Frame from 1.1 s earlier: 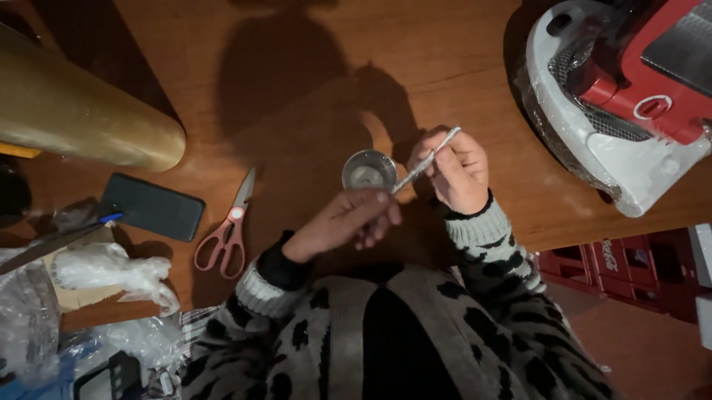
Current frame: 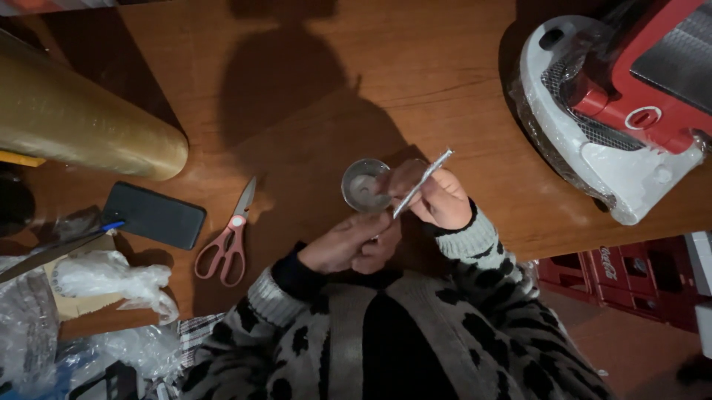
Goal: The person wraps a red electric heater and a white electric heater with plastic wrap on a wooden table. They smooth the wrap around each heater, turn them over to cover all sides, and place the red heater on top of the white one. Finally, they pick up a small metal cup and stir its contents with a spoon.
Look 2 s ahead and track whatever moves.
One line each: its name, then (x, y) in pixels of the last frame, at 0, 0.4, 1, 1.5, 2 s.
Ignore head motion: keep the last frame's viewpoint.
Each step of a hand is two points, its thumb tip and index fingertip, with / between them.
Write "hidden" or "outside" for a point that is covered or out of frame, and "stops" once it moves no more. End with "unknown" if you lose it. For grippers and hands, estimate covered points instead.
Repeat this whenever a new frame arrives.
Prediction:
thin silver foil-wrapped stick: (421, 184) (417, 170) (418, 180) (417, 186) (413, 188)
left hand: (383, 212)/(377, 241) (388, 206)/(387, 203) (393, 214)/(399, 218) (381, 216)/(392, 230) (389, 219)/(391, 210)
right hand: (424, 182)/(405, 198) (425, 169)/(404, 180) (423, 183)/(408, 200) (438, 177)/(418, 199) (440, 173)/(421, 176)

